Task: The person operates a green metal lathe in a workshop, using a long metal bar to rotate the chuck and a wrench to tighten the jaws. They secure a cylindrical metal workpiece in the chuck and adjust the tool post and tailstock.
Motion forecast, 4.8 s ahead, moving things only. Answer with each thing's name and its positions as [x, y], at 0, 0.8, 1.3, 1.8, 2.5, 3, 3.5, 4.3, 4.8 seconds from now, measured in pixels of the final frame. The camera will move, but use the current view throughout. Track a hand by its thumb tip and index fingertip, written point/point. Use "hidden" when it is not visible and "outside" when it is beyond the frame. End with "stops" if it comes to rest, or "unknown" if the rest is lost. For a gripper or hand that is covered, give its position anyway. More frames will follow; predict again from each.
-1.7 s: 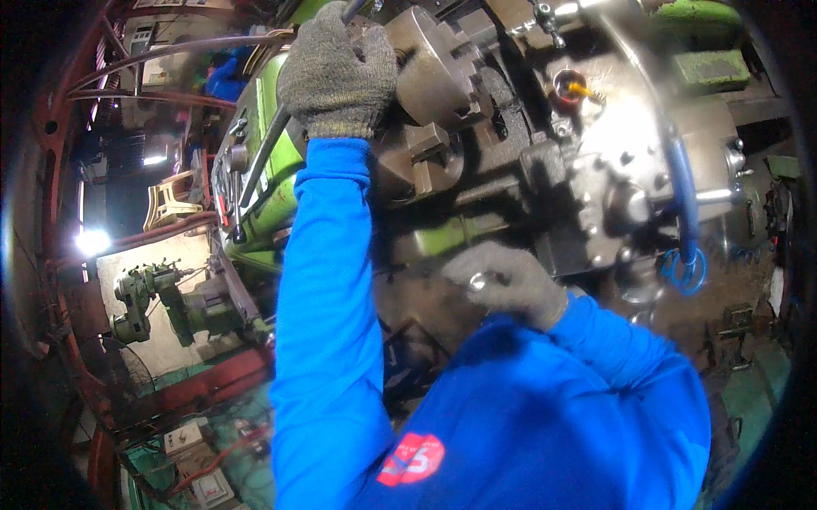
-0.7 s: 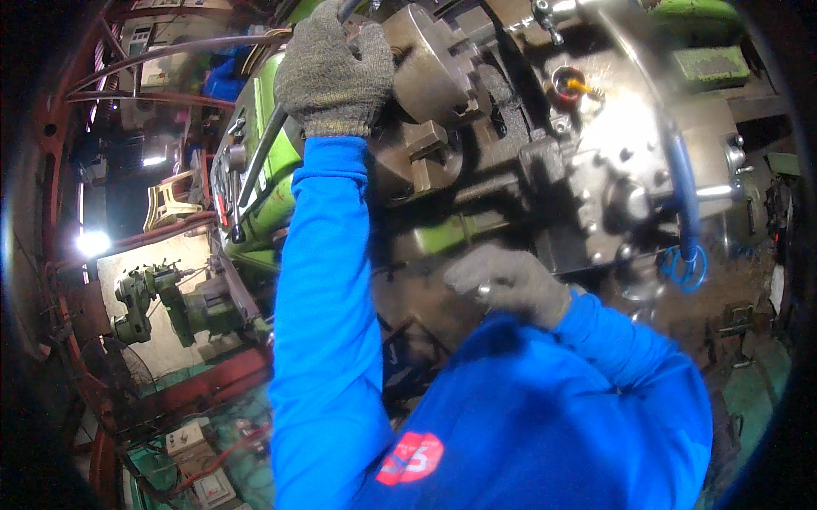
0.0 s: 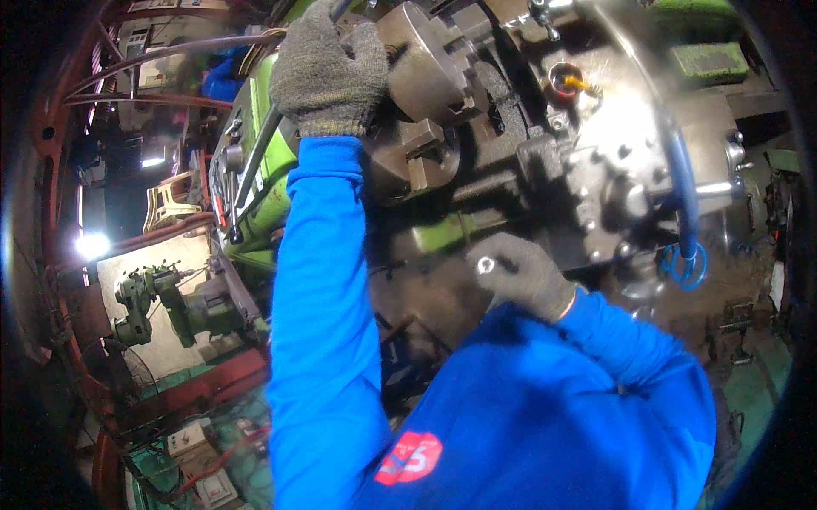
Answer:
long steel T-handle chuck key: [304, 64] [307, 67] [308, 62] [329, 65] [318, 73] [304, 79] [321, 74] [331, 34] [313, 42]
left hand: [377, 23]/[340, 8] [361, 21]/[339, 0] [374, 21]/[338, 6] [396, 18]/outside [387, 25]/[360, 11] [356, 45]/[332, 31] [381, 22]/[357, 15] outside unknown
right hand: [483, 280]/[474, 259] [486, 269]/[484, 260] [492, 226]/[490, 195] [527, 228]/[538, 207] [708, 296]/[710, 287] unknown

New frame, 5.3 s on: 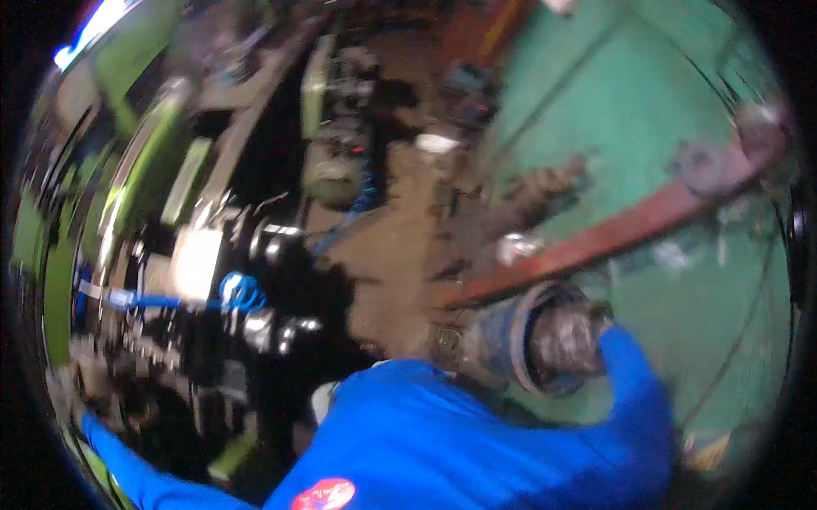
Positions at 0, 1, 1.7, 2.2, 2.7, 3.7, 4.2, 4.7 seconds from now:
small cylindrical metal sleeve: hidden hidden hidden hidden hidden [431, 302] [205, 413] [191, 398]
right hand: [579, 323]/[583, 319] [582, 308]/[587, 306] [604, 310]/[609, 306] [620, 297]/[623, 289] [484, 300]/[484, 290] [435, 307]/[432, 294] [207, 421]/[197, 406] [183, 397]/[174, 389]

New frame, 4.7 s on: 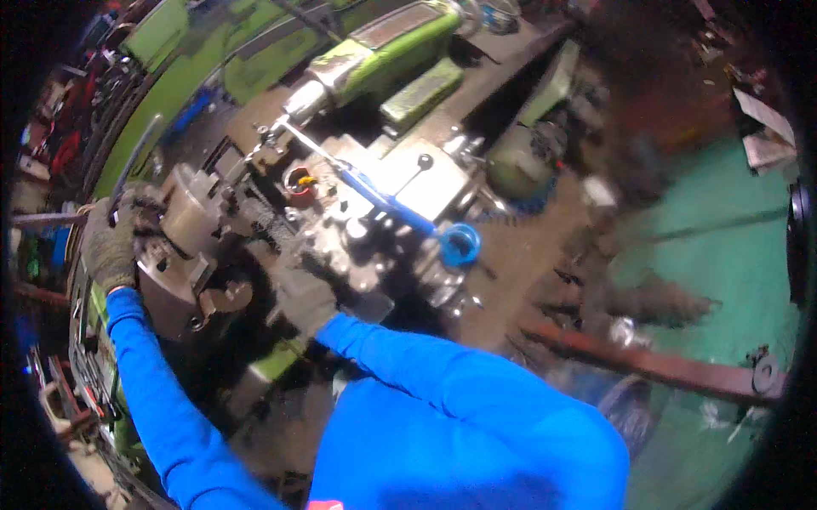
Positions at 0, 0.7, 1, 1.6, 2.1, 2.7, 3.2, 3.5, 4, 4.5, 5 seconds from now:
long steel T-handle chuck key: [105, 229] [112, 229] [111, 229] [112, 229] [111, 228] [111, 230] [116, 224] [113, 222] [124, 228] [140, 251] [144, 252]
round steel lathe chuck: [179, 236] [179, 236] [179, 236] [179, 236] [179, 236] [179, 236] [184, 242] [179, 234] [185, 226] [169, 220] [177, 219]
small cylindrical metal sleeve: [330, 310] [304, 275] [277, 306] [273, 314] [270, 311] [273, 301] [278, 257] [272, 248] [270, 219] [248, 210] [247, 233]
left hand: [130, 193]/[117, 195] [147, 184]/[132, 195] [145, 177]/[130, 196] [148, 177]/[128, 193] [145, 177]/[128, 195] [147, 177]/[130, 194] [147, 180]/[134, 184] [145, 180]/[136, 191] [147, 197]/[139, 201] [162, 228]/[155, 227] [161, 234]/[156, 225]
right hand: [289, 285]/[283, 271] [298, 282]/[297, 263] [266, 322]/[271, 307] [264, 337]/[273, 314] [261, 330]/[259, 305] [278, 298]/[262, 294] [264, 271]/[261, 254] [257, 266]/[265, 253] [252, 234]/[263, 214] [232, 224]/[245, 210] [231, 251]/[244, 232]

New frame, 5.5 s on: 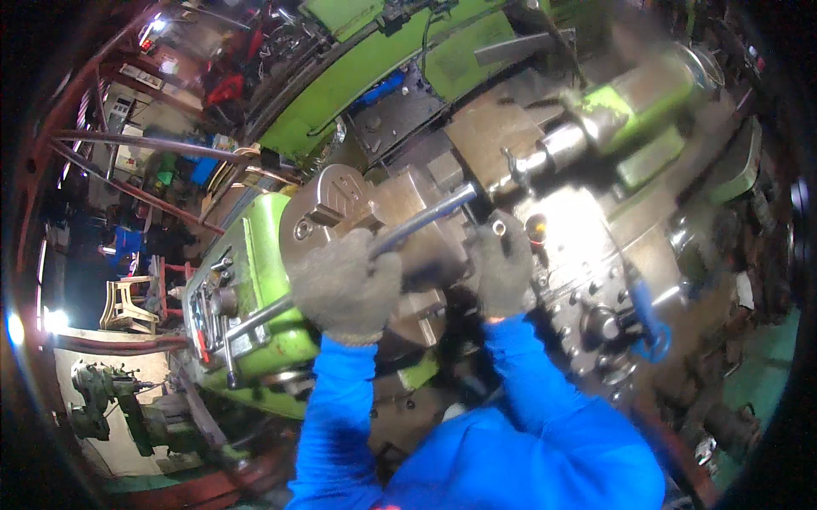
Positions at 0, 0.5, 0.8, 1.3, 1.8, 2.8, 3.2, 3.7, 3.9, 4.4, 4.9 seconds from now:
long steel T-handle chuck key: [345, 265] [324, 239] [317, 220] [314, 216] [316, 223] [315, 199] [316, 184] [343, 181] [334, 179] [367, 156] [380, 168]
small cylindrical metal sleeve: [499, 228] [489, 199] [489, 194] hidden hidden hidden hidden hidden hidden hidden hidden
left hand: [378, 249]/[373, 242] [369, 214]/[364, 206] [362, 194]/[357, 186] [358, 188]/[353, 184] [366, 196]/[356, 195] [361, 175]/[351, 169] [391, 180]/[370, 164] [389, 191]/[396, 142] [375, 188]/[355, 137] [370, 214]/[356, 141] [381, 190]/[360, 185]
right hand: [482, 234]/[493, 219] [476, 202]/[486, 190] [477, 197]/[486, 186] [472, 197]/[475, 185] [477, 196]/[478, 184] [472, 201]/[473, 190] [473, 200]/[475, 189] [473, 200]/[473, 190] stops

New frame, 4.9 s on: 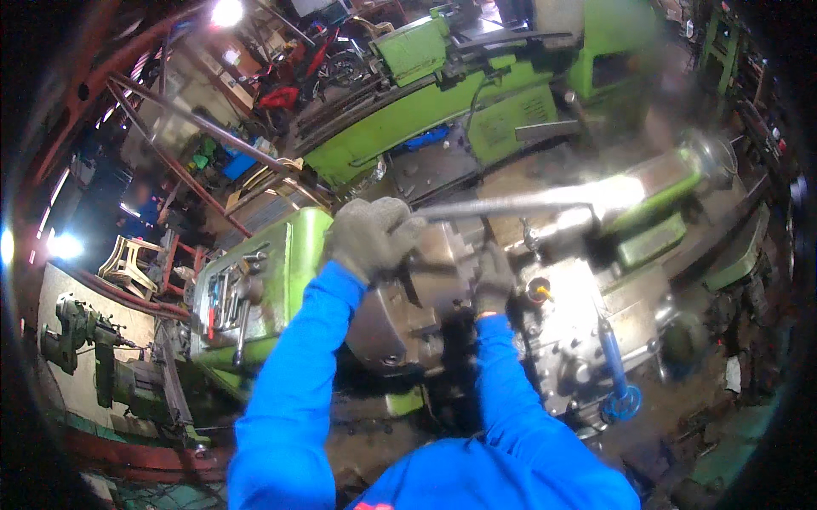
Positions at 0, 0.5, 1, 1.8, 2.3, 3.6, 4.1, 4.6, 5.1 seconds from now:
long steel T-handle chuck key: [421, 213] [421, 198] [414, 221] [397, 221] [416, 245] [397, 265] [411, 264] [407, 266] [398, 265]
left hand: [419, 231]/[402, 223] [427, 222]/[416, 220] [391, 244]/[393, 224] [417, 259]/[402, 218] [390, 213]/[401, 196] [397, 197]/[393, 148] stops

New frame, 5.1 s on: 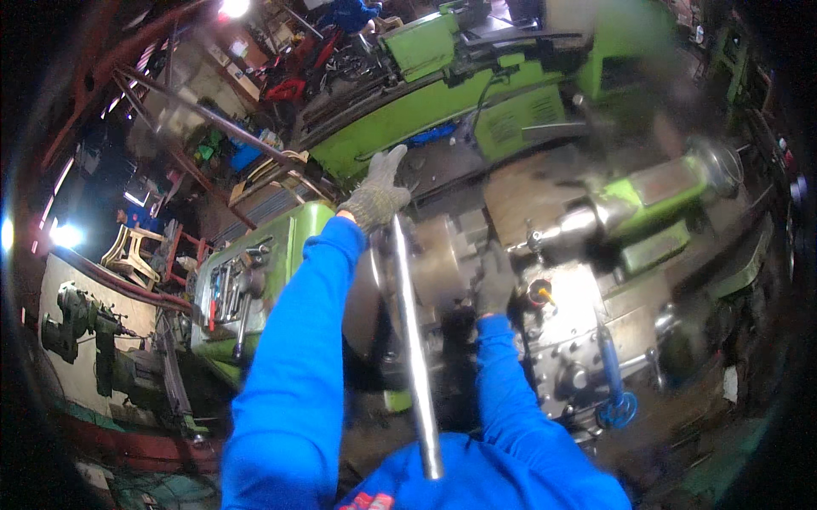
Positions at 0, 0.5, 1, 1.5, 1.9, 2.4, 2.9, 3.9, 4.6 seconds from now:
long steel T-handle chuck key: [402, 261] [390, 265] [391, 205] [395, 204] [399, 199] [394, 198] [392, 205] [373, 228] [376, 241]
left hand: [404, 194]/[400, 145] [399, 197]/[401, 147] [445, 236]/[458, 219] [406, 249]/[431, 186] [405, 224]/[410, 183] [431, 193]/[432, 157] [443, 225]/[436, 218] [461, 209]/[433, 213] [497, 263]/[483, 243]
right hand: [488, 256]/[492, 243] [493, 278]/[506, 268] [488, 320]/[498, 305] [480, 353]/[484, 337] [467, 376]/[467, 361] [562, 435]/[561, 423] [696, 397]/[696, 382] [704, 161]/[721, 164] [708, 156]/[717, 161]

